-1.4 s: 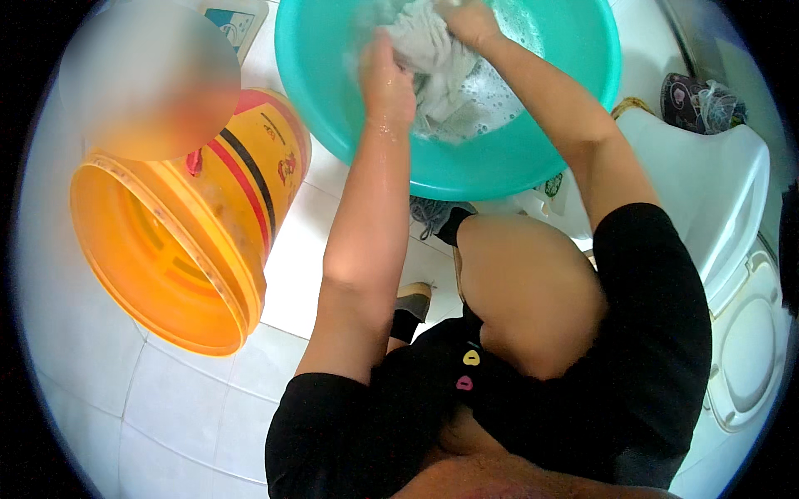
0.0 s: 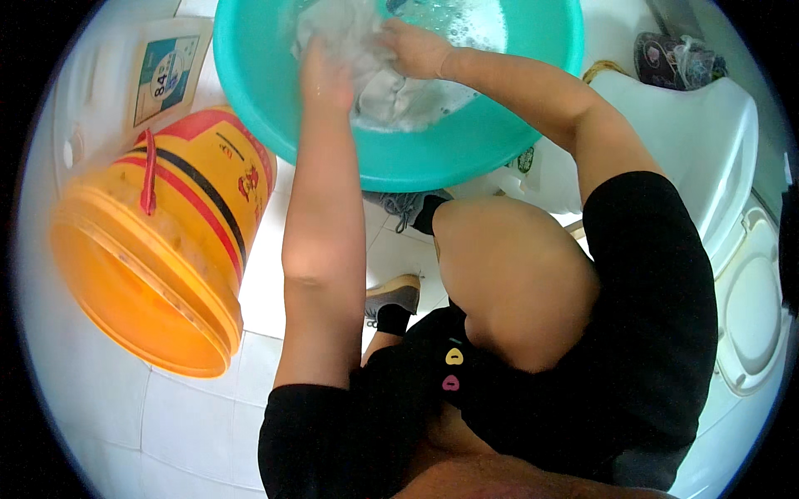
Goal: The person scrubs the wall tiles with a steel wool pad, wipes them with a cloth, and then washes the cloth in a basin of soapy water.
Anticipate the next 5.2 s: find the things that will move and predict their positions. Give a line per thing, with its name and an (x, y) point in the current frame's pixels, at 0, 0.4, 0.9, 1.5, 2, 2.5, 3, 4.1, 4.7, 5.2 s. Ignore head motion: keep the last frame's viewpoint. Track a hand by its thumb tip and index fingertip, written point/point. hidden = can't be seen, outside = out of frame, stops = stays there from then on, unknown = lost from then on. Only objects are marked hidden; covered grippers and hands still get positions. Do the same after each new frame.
white cloth: (360, 52) (335, 77) (307, 53) (373, 52) (345, 50) (361, 30) (332, 38) (361, 33) (338, 39) (373, 49)
left hand: (324, 37)/(323, 33) (296, 41)/(328, 21) (281, 25)/(308, 6) (357, 31)/(355, 20) (298, 44)/(320, 17) (325, 52)/(333, 49) (318, 44)/(345, 37) (348, 39)/(357, 49) (329, 36)/(352, 22) (336, 54)/(345, 42)
right hand: (388, 47)/(376, 28) (331, 141)/(305, 115) (289, 91)/(280, 73) outside (403, 91)/(376, 72) (452, 16)/outside (375, 56)/(355, 29) (421, 27)/(416, 3) (331, 107)/(321, 91) (426, 37)/(423, 32)

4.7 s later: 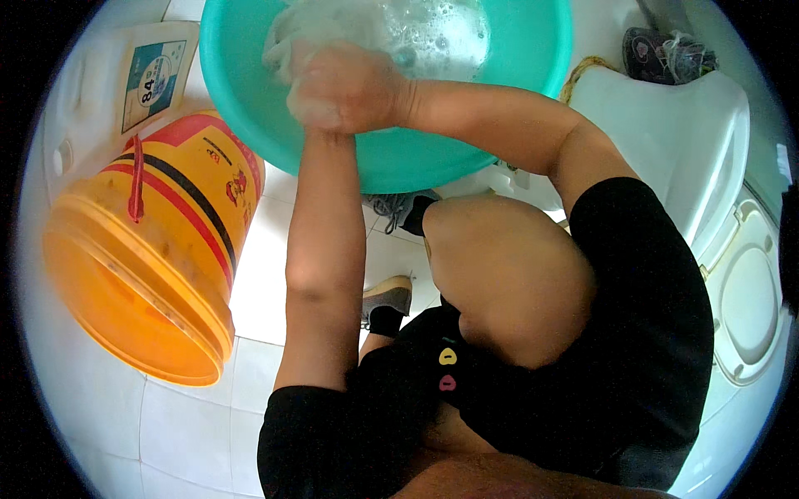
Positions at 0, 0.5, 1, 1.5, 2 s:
white cloth: (318, 44) (355, 51) (360, 76) (352, 82) (372, 97)
left hand: (310, 41)/(333, 25) (316, 59)/(326, 46) (351, 84)/(340, 102) (291, 110)/(299, 94) (362, 127)/(364, 103)
right hand: (313, 112)/(303, 97) (408, 37)/(406, 32) (362, 26)/(338, 40) (386, 26)/(382, 34) (378, 74)/(347, 67)

